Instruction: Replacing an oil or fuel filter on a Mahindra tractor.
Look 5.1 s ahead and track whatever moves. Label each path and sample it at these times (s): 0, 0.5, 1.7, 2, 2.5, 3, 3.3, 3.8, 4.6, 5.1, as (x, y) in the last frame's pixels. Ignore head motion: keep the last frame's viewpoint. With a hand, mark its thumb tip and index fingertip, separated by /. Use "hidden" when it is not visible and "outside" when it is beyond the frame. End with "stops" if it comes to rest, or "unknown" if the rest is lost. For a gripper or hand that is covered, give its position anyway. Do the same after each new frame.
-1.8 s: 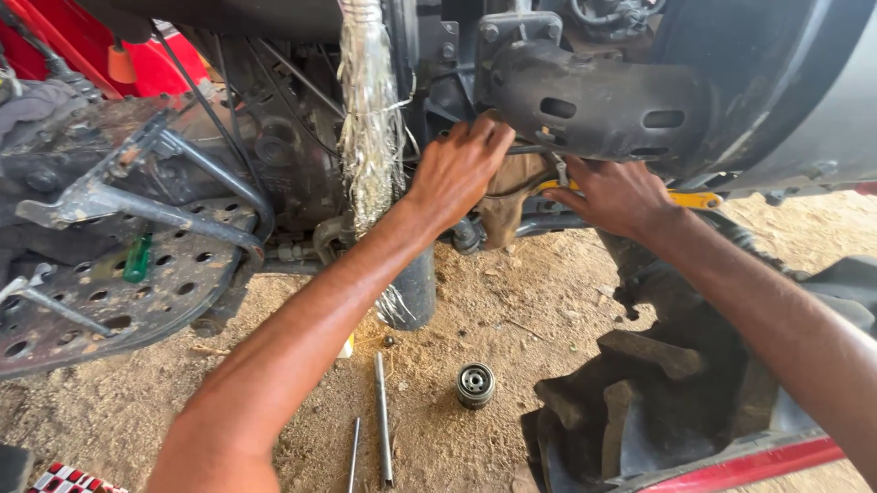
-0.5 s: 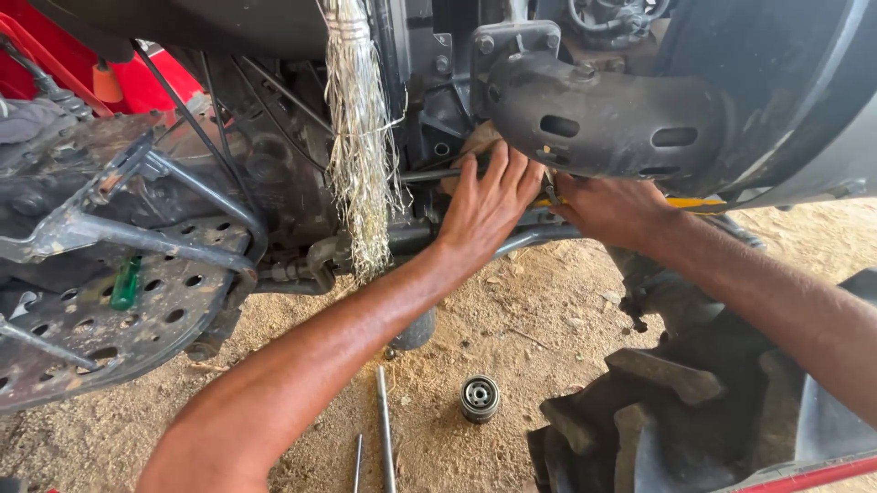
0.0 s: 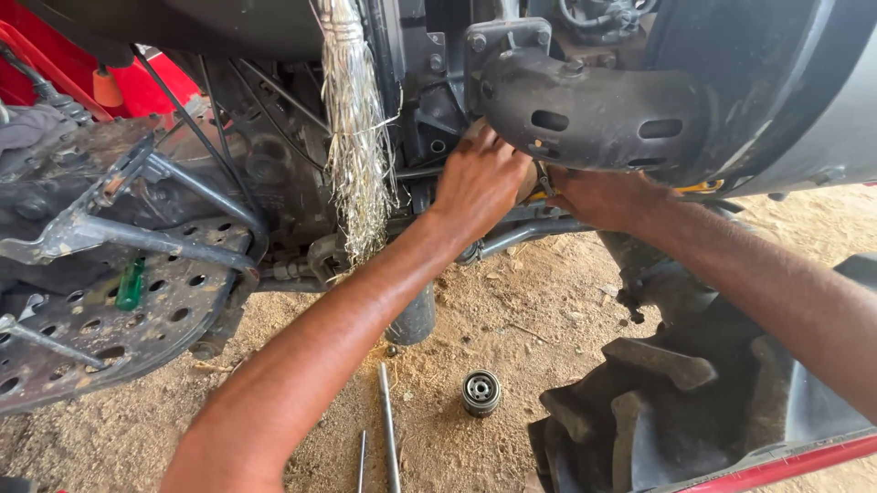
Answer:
yellow-handled strap filter wrench: (589, 192) (611, 195) (553, 185) (563, 189) (582, 197) (585, 197) (581, 201) (563, 195) (557, 215) (549, 216)
tan cloth rag: (518, 175) (465, 157) (500, 163) (500, 163) (500, 163) (500, 163) (500, 163) (500, 163) (484, 161) (496, 170)
left hand: (508, 165)/(519, 147) (545, 152)/(529, 123) (562, 203)/(549, 196) (560, 184)/(557, 191) (551, 186)/(548, 187) (551, 190)/(541, 187) (557, 188)/(550, 184) (559, 224)/(556, 215) (492, 238)/(522, 176) (469, 240)/(492, 179)
right hand: (551, 204)/(555, 164) (549, 202)/(559, 160) (557, 202)/(568, 185) (586, 202)/(573, 184) (639, 197)/(633, 182) (661, 201)/(636, 184) (643, 215)/(620, 202) (570, 208)/(583, 193) (555, 229)/(573, 217) (548, 233)/(563, 226)

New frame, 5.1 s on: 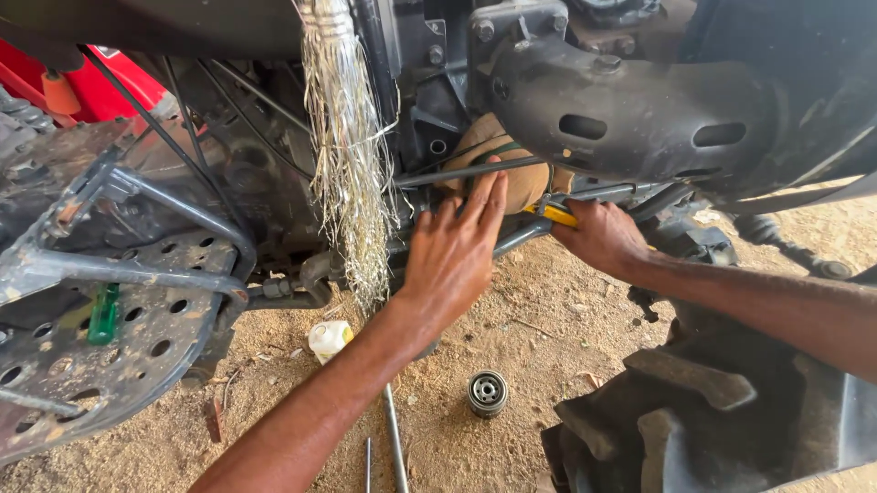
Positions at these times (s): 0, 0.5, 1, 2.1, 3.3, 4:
yellow-handled strap filter wrench: (552, 212) (547, 221) (569, 209) (563, 223) (574, 211) (559, 219)
tan cloth rag: (502, 167) (507, 170) (514, 169) (527, 170) stops
left hand: (474, 240)/(496, 176) (473, 241)/(491, 179) (478, 236)/(487, 178) (493, 229)/(494, 163) (494, 225)/(489, 164) (490, 225)/(484, 161)
right hand: (552, 230)/(566, 222) (547, 233)/(553, 222) (577, 219)/(597, 204) (557, 232)/(567, 226) (568, 220)/(578, 216) (548, 226)/(557, 223)

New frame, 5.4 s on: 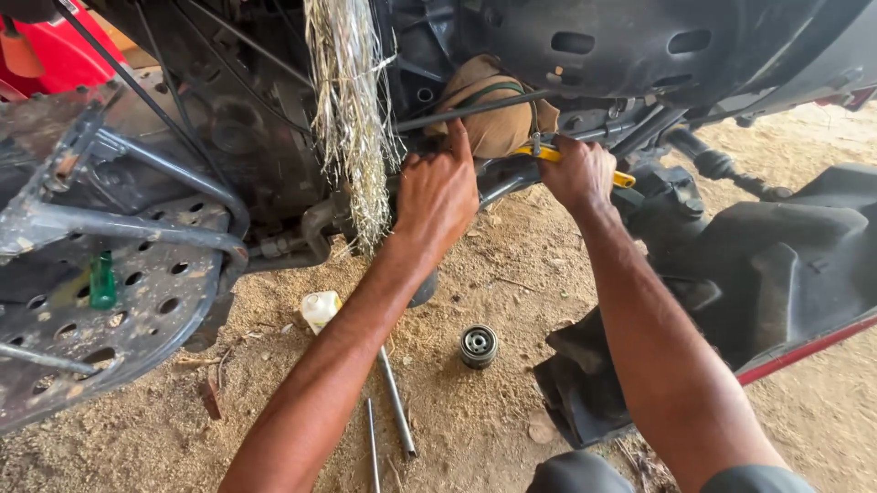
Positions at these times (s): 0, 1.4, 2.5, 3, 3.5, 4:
yellow-handled strap filter wrench: (543, 152) (536, 160) (533, 164) stops
right hand: (542, 158)/(553, 153) (529, 164)/(541, 161) (529, 172)/(535, 166) stops

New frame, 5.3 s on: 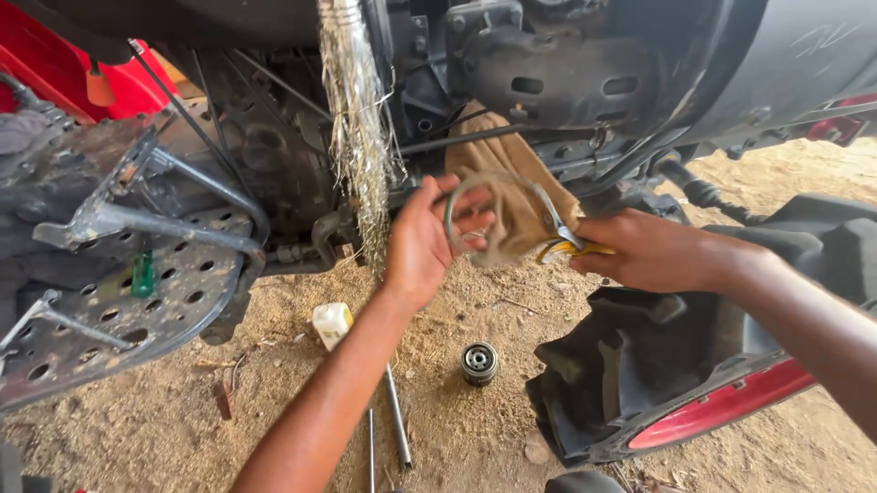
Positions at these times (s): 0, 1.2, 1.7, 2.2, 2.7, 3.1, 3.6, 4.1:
yellow-handled strap filter wrench: (555, 240) (238, 339) (175, 357) (55, 245) (124, 254) (138, 260) stops
left hand: (440, 184)/(469, 188) (244, 363)/(269, 348) (165, 396)/(207, 357) (57, 273)/(35, 263) (146, 267)/(122, 256) (293, 374)/(291, 348) (492, 268)/(498, 265) (506, 267)/(510, 263)
right hand: (566, 268)/(573, 254) (280, 406)/(270, 325) (266, 402)/(220, 348) (92, 308)/(60, 272) (133, 294)/(132, 267) (377, 279)/(355, 270) (520, 201)/(529, 189) (521, 177)/(518, 161)

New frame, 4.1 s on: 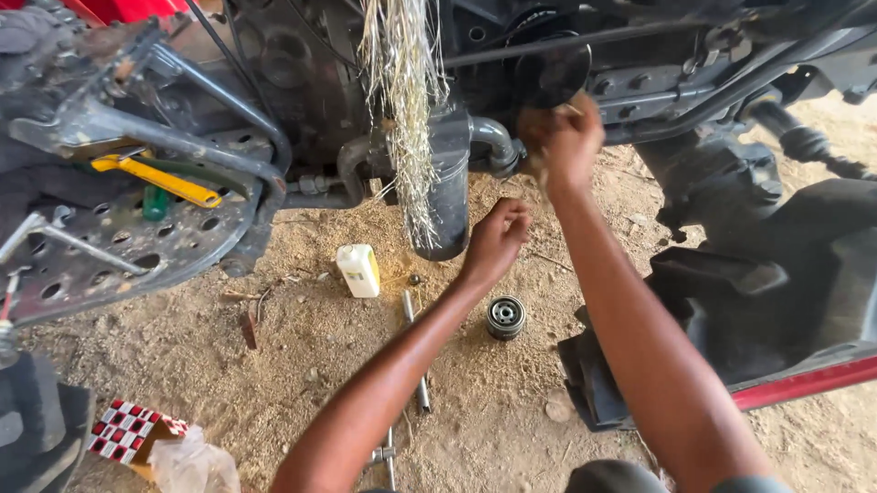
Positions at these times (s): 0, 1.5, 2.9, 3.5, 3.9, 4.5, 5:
tan cloth rag: (545, 131) (127, 309) outside hidden hidden hidden hidden
dark gray cloth: (38, 185) (38, 185) outside outside hidden hidden hidden
left hand: (527, 219)/(533, 216) (174, 270)/(204, 260) outside unknown
right hand: (555, 121)/(555, 102) (217, 303)/(205, 255) outside outside unknown

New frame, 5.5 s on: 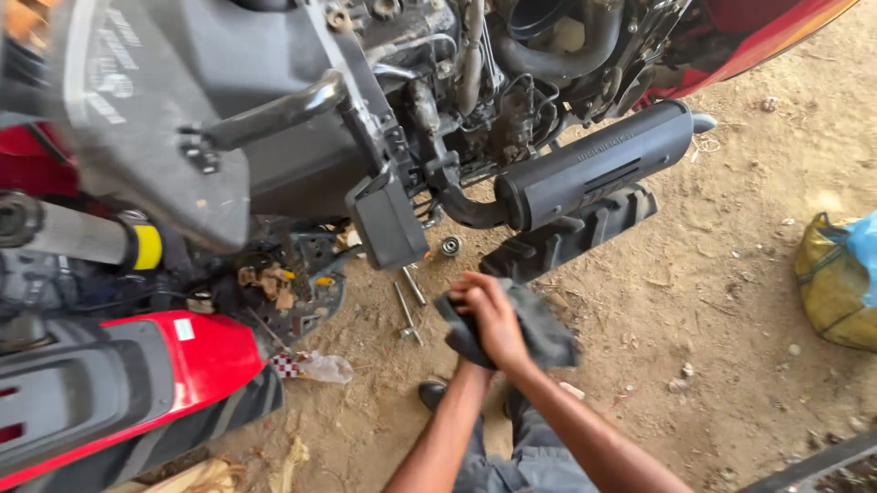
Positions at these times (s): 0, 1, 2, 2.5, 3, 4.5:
dark gray cloth: (521, 326) (483, 244) (473, 162) (445, 176) (490, 242) (461, 186)
left hand: (456, 304)/(462, 293) (449, 210)/(442, 203) (428, 212)/(431, 207) (439, 205)/(444, 200) (473, 215)/(474, 213) (426, 191)/(417, 167)
right hand: (472, 297)/(461, 281) (465, 200)/(460, 199) (480, 162)/(470, 156) (445, 183)/(443, 178) (490, 210)/(489, 207) (435, 182)/(438, 169)

